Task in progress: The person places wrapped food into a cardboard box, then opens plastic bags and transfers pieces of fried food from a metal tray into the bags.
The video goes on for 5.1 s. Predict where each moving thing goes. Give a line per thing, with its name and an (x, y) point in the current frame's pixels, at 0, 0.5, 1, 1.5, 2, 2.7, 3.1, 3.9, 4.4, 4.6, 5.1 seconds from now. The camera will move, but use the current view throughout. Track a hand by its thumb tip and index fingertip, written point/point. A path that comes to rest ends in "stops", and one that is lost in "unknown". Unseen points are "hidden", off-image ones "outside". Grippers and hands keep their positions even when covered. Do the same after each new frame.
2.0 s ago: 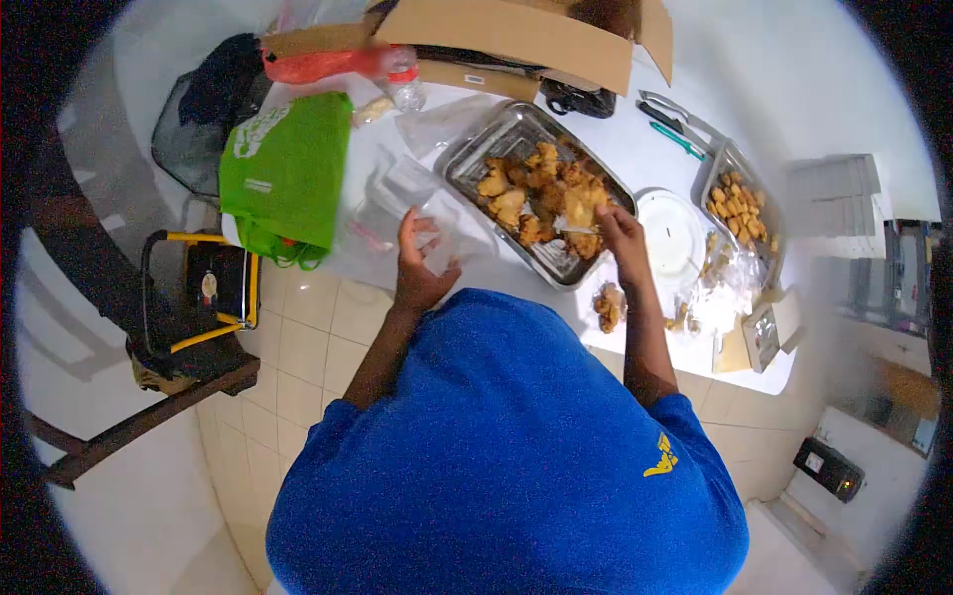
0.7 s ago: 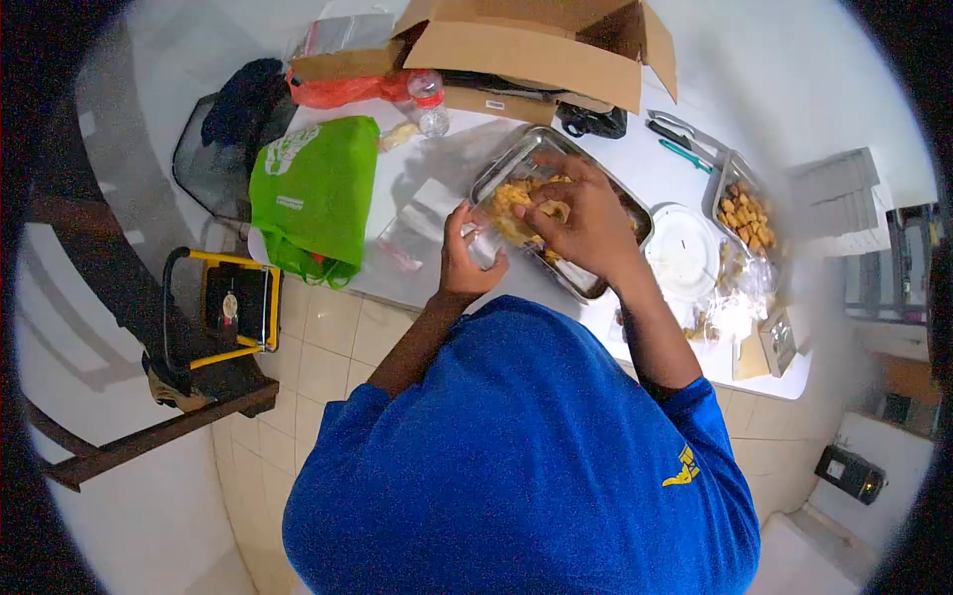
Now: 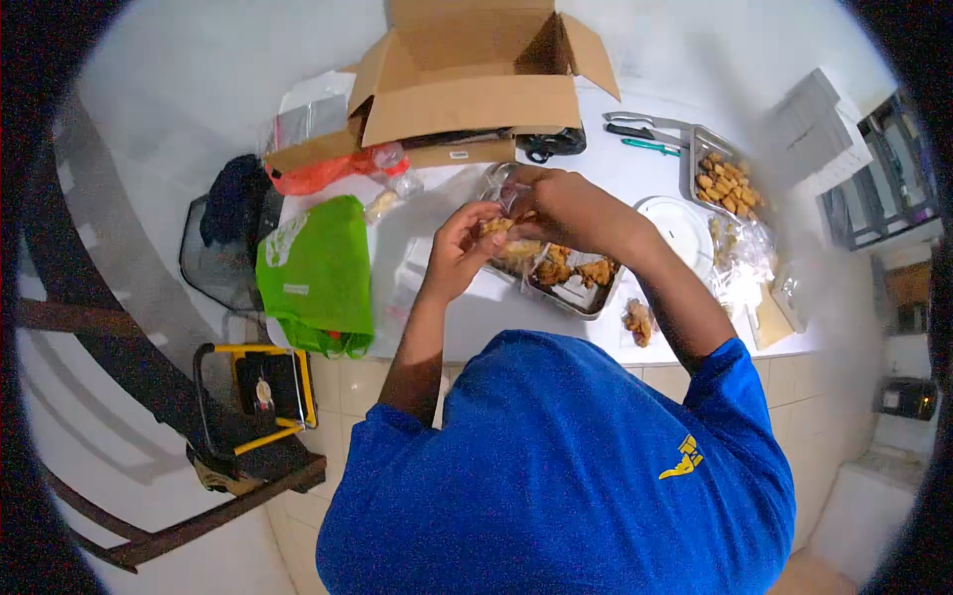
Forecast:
golden fried chicken piece: (506, 238) (511, 254) (498, 255) (497, 325) (494, 327) (498, 327) (504, 330) (621, 317) (684, 309) stops
small clear plastic bag: (506, 226) (513, 239) (497, 245) (489, 315) (491, 318) (501, 317) (508, 321) (675, 301) (696, 309) (692, 306) (678, 307)
left hand: (500, 233)/(498, 207) (488, 235)/(481, 226) (472, 228)/(469, 219) (460, 302)/(462, 294) (474, 304)/(479, 303) (478, 299)/(487, 295) (496, 311)/(492, 307) (561, 294)/(557, 268) (421, 314)/(399, 316) (415, 313)/(393, 320) (402, 306)/(397, 305)
right hand: (525, 233)/(518, 220) (545, 239)/(542, 228) (539, 235)/(539, 206) (502, 305)/(502, 297) (516, 301)/(515, 298) (532, 293)/(525, 293) (512, 305)/(510, 290) (691, 318)/(689, 307) (713, 298)/(709, 298) (712, 302)/(713, 295) (714, 273)/(726, 262)

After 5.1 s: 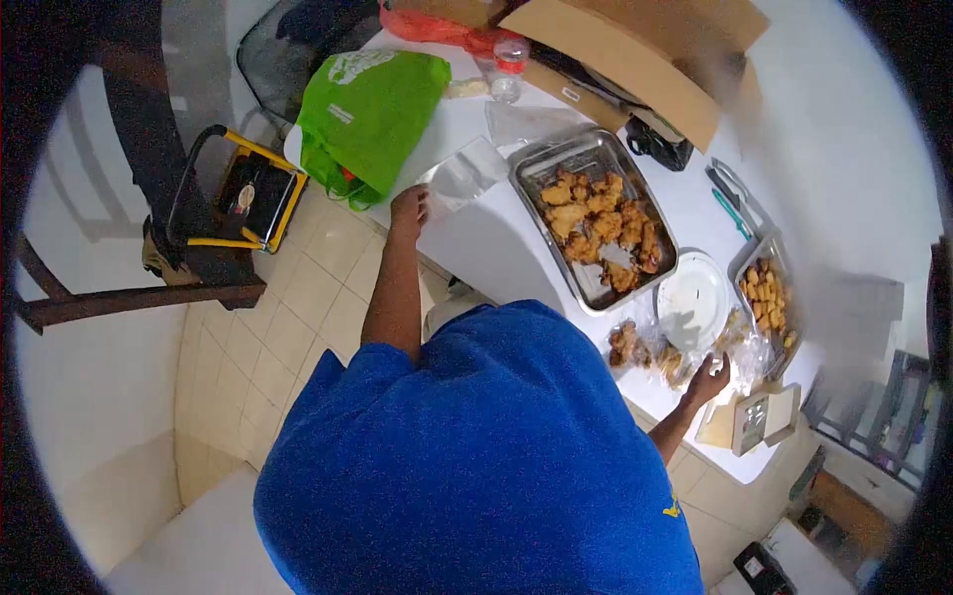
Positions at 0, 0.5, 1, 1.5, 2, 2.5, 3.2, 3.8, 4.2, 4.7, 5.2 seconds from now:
small clear plastic bag: (462, 176) (462, 176) (458, 176) (408, 207) (448, 197) (494, 210) (535, 213) (550, 214) (547, 215) (559, 222) (576, 218)
left hand: (430, 188)/(427, 185) (435, 199)/(417, 195) (413, 199)/(409, 199) (386, 212)/(367, 216) (409, 202)/(410, 198) (487, 197)/(482, 195) (538, 222)/(547, 167) (487, 193)/(492, 194) (485, 158)/(552, 178) (530, 156)/(588, 196) (497, 127)/(556, 154)
right hand: (711, 354)/(726, 353) (694, 327)/(707, 322) (695, 356)/(707, 350) (686, 304)/(696, 292) (525, 253)/(525, 226) (484, 249)/(501, 194) (558, 216)/(537, 205) (590, 212)/(583, 205) (579, 209)/(587, 207) (587, 220)/(601, 221) (590, 223)/(608, 227)

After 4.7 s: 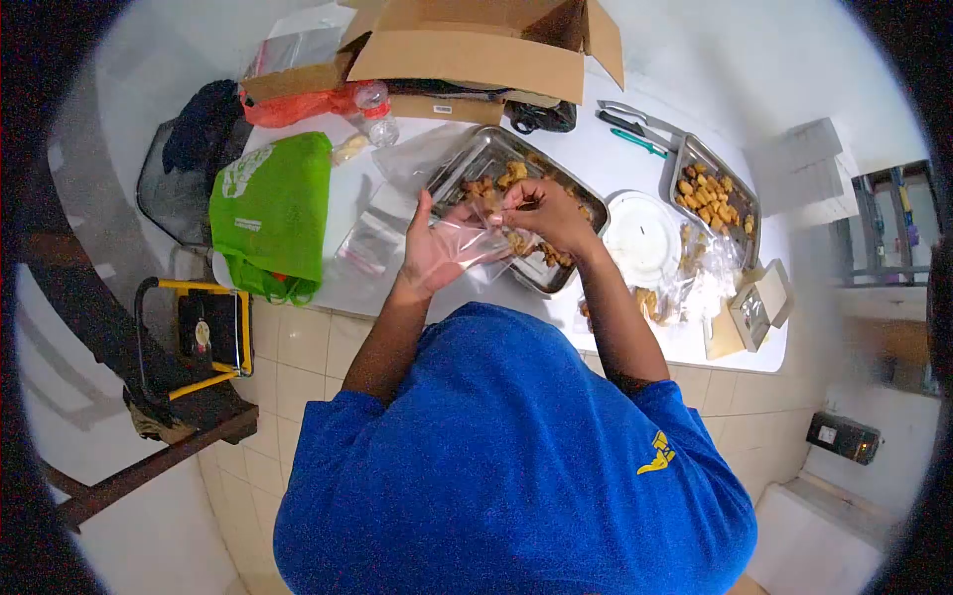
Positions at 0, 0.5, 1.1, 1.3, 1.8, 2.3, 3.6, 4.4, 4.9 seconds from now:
small clear plastic bag: (475, 234) (489, 222) (504, 240) (506, 243) (507, 258) (524, 245) (521, 229) (615, 237) (607, 220)
left hand: (421, 188)/(488, 198) (378, 178)/(440, 176) (498, 254)/(504, 212) (500, 245)/(500, 209) (486, 266)/(507, 245) (510, 263)/(520, 259) (517, 224)/(505, 219) (593, 261)/(579, 271) (584, 243)/(560, 257)
right hand: (498, 220)/(511, 214) (501, 221)/(520, 216) (519, 256)/(541, 236) (513, 250)/(543, 231) (517, 244)/(538, 225) (538, 233)/(538, 225) (545, 252)/(560, 277) (641, 261)/(656, 283) (626, 241)/(645, 258)

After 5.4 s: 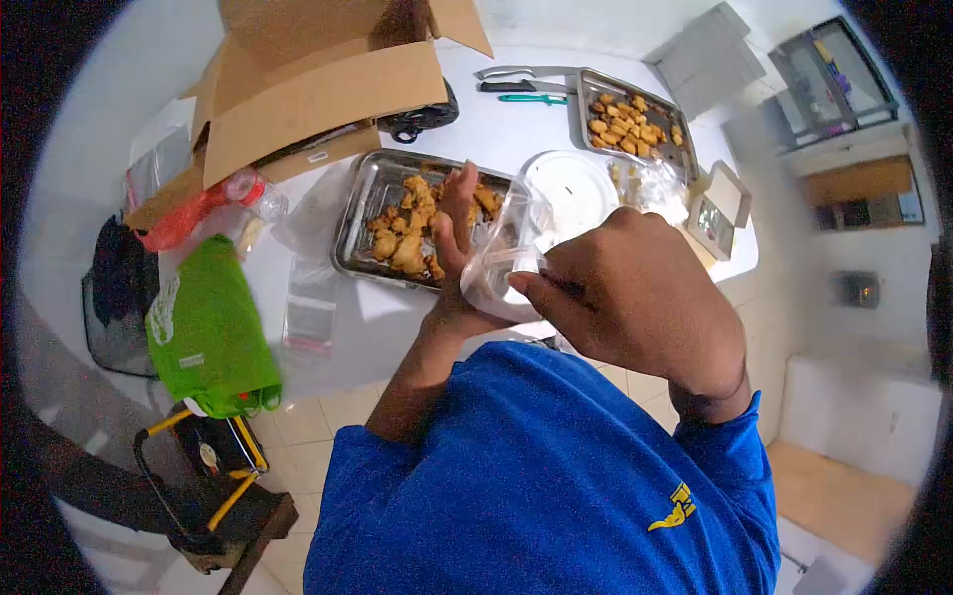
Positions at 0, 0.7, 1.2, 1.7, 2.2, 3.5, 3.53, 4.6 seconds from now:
small clear plastic bag: (509, 253) (515, 256) (339, 366) (328, 364) (304, 293) (312, 310) (312, 305) (301, 271)
fried chicken wing piece: (408, 253) (408, 253) (408, 253) (411, 267) (351, 223) (281, 410) (279, 407) (143, 313)
left hand: (549, 259)/(461, 175) (561, 265)/(468, 199) (382, 361)/(317, 361) (366, 352)/(292, 357) (354, 316)/(255, 315) (360, 312)/(243, 307) (362, 311)/(246, 303) (358, 298)/(237, 282)
right hand: (545, 284)/(585, 294) (526, 276)/(571, 282) (439, 207)/(437, 195) (430, 269)/(401, 250) (401, 219)/(364, 225) (289, 431)/(232, 441) (288, 429)/(230, 436) (142, 340)/(72, 332)

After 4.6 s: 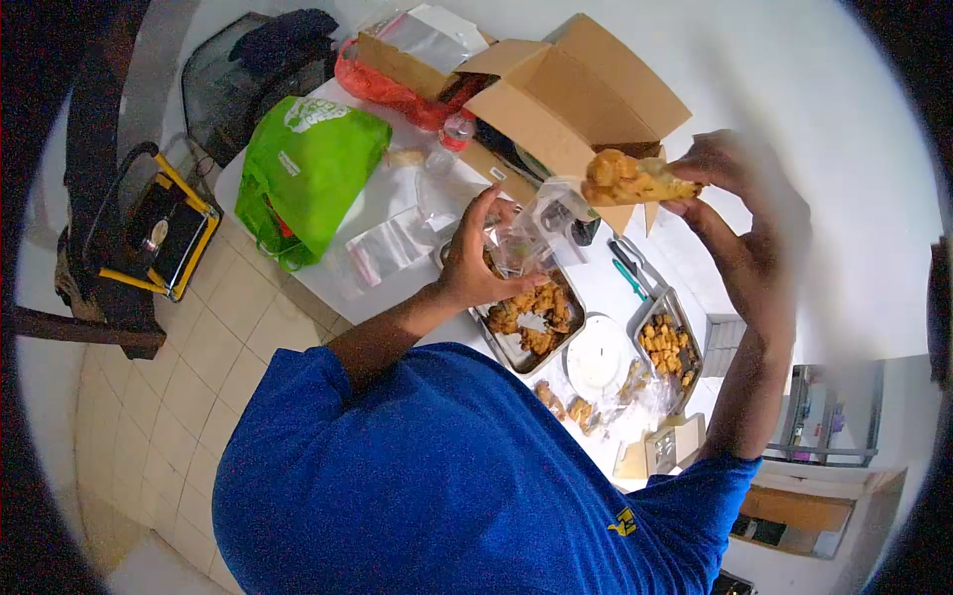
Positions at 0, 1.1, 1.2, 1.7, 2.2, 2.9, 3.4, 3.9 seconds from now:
small clear plastic bag: (536, 231) (540, 243) (543, 244) (527, 242) (528, 230) (538, 226) (565, 255) (594, 261)
fried chicken wing piece: (633, 180) (604, 207) (601, 214) (590, 217) (617, 220) (605, 201) (645, 221) (690, 243)
left hand: (538, 277)/(494, 186) (541, 272)/(501, 189) (540, 271)/(501, 187) (540, 263)/(497, 180) (528, 255)/(488, 180) (545, 253)/(485, 177) (561, 220)/(577, 204) (589, 224)/(581, 220)
right hand: (672, 207)/(681, 169) (650, 217)/(650, 183) (651, 222)/(653, 191) (645, 232)/(644, 200) (645, 235)/(655, 212) (607, 219)/(617, 204) (657, 234)/(656, 212) (691, 253)/(690, 232)

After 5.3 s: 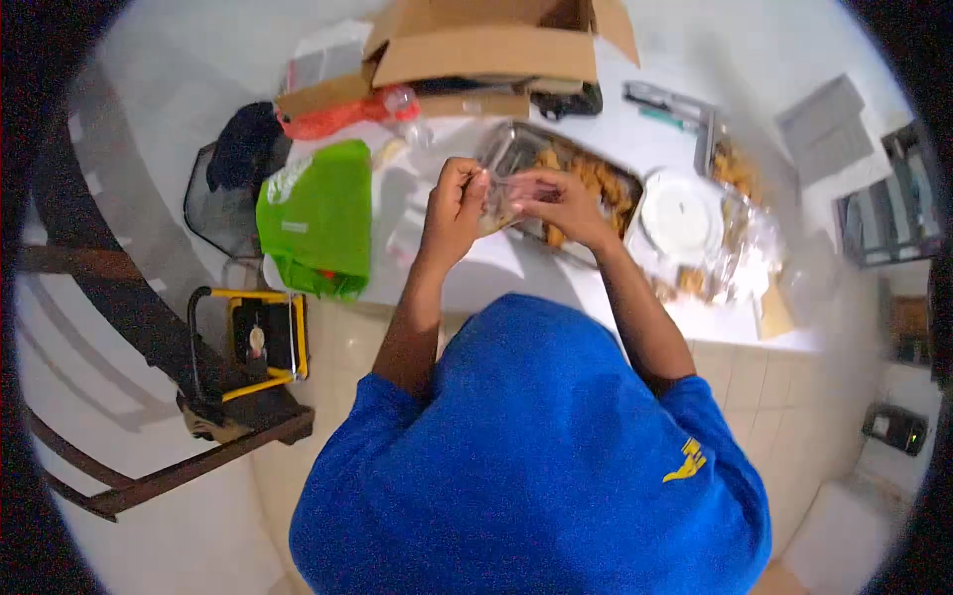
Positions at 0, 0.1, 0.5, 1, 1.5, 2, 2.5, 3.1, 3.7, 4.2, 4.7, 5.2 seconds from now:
small clear plastic bag: (499, 204) (497, 229) (528, 246) (539, 275) (547, 260) (552, 262) (550, 265) (609, 294) (618, 284) stops
fried chicken wing piece: (493, 220) (495, 247) (533, 261) (542, 290) (552, 274) (555, 272) (561, 272) (608, 304) (617, 297) stops
left hand: (482, 177)/(480, 177) (482, 205)/(479, 206) (514, 266)/(510, 229) (521, 255)/(522, 255) (523, 229)/(527, 223) (522, 226)/(527, 229) (533, 256)/(528, 242) (616, 266)/(616, 249) (508, 292)/(502, 285) (405, 266)/(379, 270) (387, 262)/(388, 268) (384, 258)/(379, 260)
right hand: (518, 210)/(508, 185) (518, 228)/(515, 219) (540, 256)/(540, 251) (558, 261)/(557, 254) (571, 239)/(566, 234) (585, 245)/(574, 243) (580, 262)/(583, 258) (653, 297)/(651, 286) (649, 264)/(655, 246) (630, 255)/(637, 241) (536, 288)/(532, 276) (522, 285)/(516, 273)

